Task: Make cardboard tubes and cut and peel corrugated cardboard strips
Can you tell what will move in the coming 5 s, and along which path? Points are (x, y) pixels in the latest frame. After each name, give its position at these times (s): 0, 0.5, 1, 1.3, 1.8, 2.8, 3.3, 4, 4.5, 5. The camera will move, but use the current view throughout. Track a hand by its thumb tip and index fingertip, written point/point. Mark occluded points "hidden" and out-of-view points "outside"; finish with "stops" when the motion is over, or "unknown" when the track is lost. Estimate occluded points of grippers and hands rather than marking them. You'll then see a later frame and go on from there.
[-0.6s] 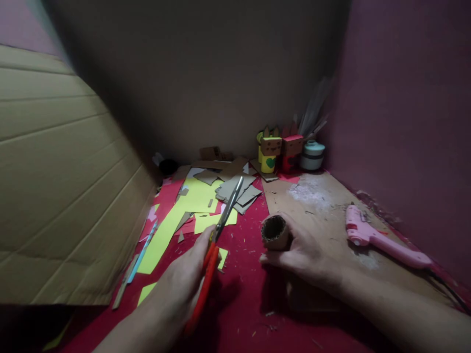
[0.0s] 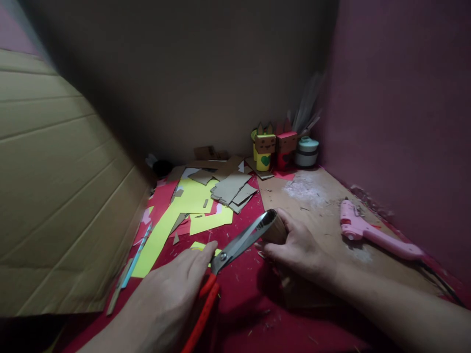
red and yellow scissors: (217, 265) (220, 268) (222, 267) (221, 267) (223, 266) (227, 259) (224, 260) (222, 262) (219, 265) (225, 265)
left hand: (205, 281)/(221, 251) (198, 279)/(217, 254) (200, 282)/(216, 257) (202, 280)/(213, 263) (204, 279)/(214, 265) (201, 276)/(218, 257) unknown
right hand: (261, 246)/(266, 232) (261, 250)/(265, 234) (263, 252)/(264, 234) (261, 250)/(265, 236) (260, 251)/(264, 236) (264, 242)/(265, 226) (261, 236)/(268, 224) (260, 237)/(269, 227) (259, 239)/(267, 228) (259, 242)/(266, 230)

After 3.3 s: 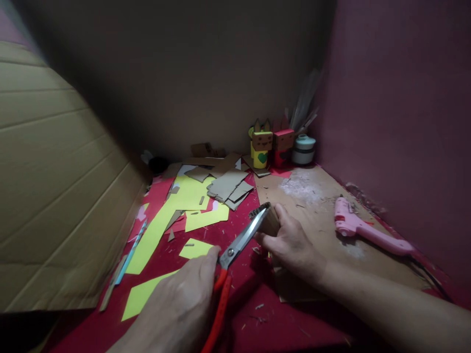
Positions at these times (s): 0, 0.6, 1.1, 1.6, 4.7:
red and yellow scissors: (218, 256) (215, 258) (213, 261) (219, 261) (202, 242)

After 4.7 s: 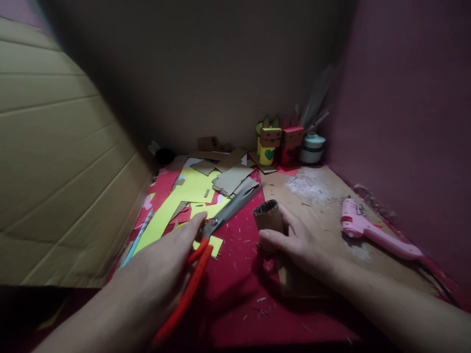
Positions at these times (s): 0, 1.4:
red and yellow scissors: (208, 232) (230, 210)
brown cardboard tube: (269, 221) (255, 229)
left hand: (202, 251)/(212, 218) (254, 228)/(239, 202)
right hand: (259, 232)/(263, 223) (258, 225)/(250, 218)

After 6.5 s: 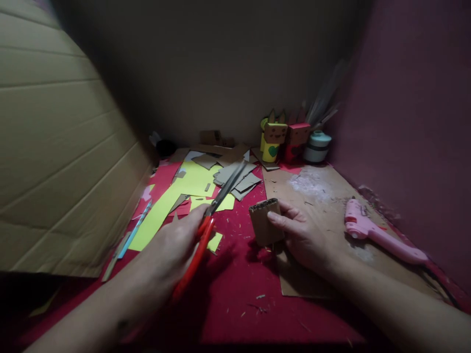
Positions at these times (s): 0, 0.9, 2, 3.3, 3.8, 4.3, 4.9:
red and yellow scissors: (210, 214) (239, 206) (210, 187) (216, 191) (213, 189) (210, 184) (184, 175)
brown cardboard tube: (266, 222) (273, 216) (272, 210) (301, 168) (300, 163) stops
left hand: (221, 230)/(224, 222) (263, 223)/(249, 194) (229, 196)/(219, 181) (228, 200)/(219, 185) (222, 196)/(215, 182) (219, 194)/(211, 179) (186, 189)/(185, 179)
right hand: (268, 216)/(261, 211) (253, 235)/(267, 185) (257, 225)/(271, 209) (287, 167)/(298, 161) (285, 164)/(297, 155) unknown

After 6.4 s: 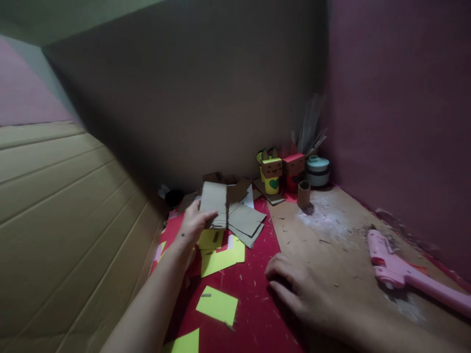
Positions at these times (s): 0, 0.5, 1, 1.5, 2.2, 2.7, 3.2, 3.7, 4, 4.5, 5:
creased rectangular cardboard piece: (214, 205) (266, 257) (223, 229) (231, 232) (268, 244) (273, 249) (270, 270) (268, 271) (266, 269) (290, 200) (291, 197)
left hand: (221, 211)/(212, 199) (267, 263)/(261, 241) (225, 238)/(220, 225) (230, 239)/(225, 225) (250, 262)/(252, 239) (267, 282)/(270, 283) (262, 271)/(259, 287) (253, 269)/(262, 285) (256, 261)/(259, 275) (287, 199)/(281, 204) (289, 196)/(284, 198)
right hand: (273, 281)/(268, 282) (271, 263)/(264, 250) (272, 259)/(270, 255) (269, 266)/(268, 256) (273, 262)/(264, 246) (279, 253)/(267, 238) (277, 265)/(260, 250) (284, 268)/(265, 264) (283, 268)/(269, 268) (287, 286)/(275, 292) (281, 285)/(268, 288)

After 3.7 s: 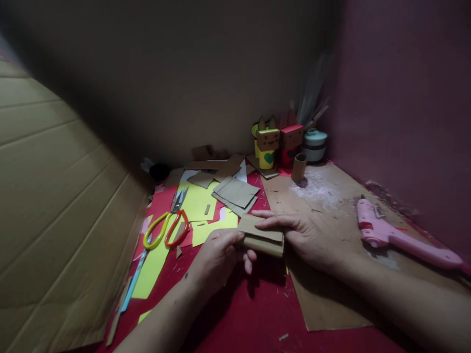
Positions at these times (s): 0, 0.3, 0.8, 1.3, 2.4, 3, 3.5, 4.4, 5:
creased rectangular cardboard piece: (261, 236) (260, 235) (285, 171) (285, 170) (288, 170) (261, 197) (263, 214) (267, 217) (270, 215)
left hand: (246, 235)/(255, 249) (250, 227)/(252, 241) (282, 170)/(276, 176) (284, 169)/(279, 172) (286, 170)/(283, 173) (259, 196)/(258, 206) (260, 213)/(258, 220) (261, 215)/(260, 228) (276, 230)/(273, 217)
right hand: (277, 234)/(259, 229) (277, 234)/(264, 233) (279, 250)/(267, 255) (273, 249)/(260, 252) (275, 249)/(263, 253) (288, 208)/(284, 206) (278, 214)/(276, 224) (276, 221)/(274, 225) (280, 216)/(285, 224)

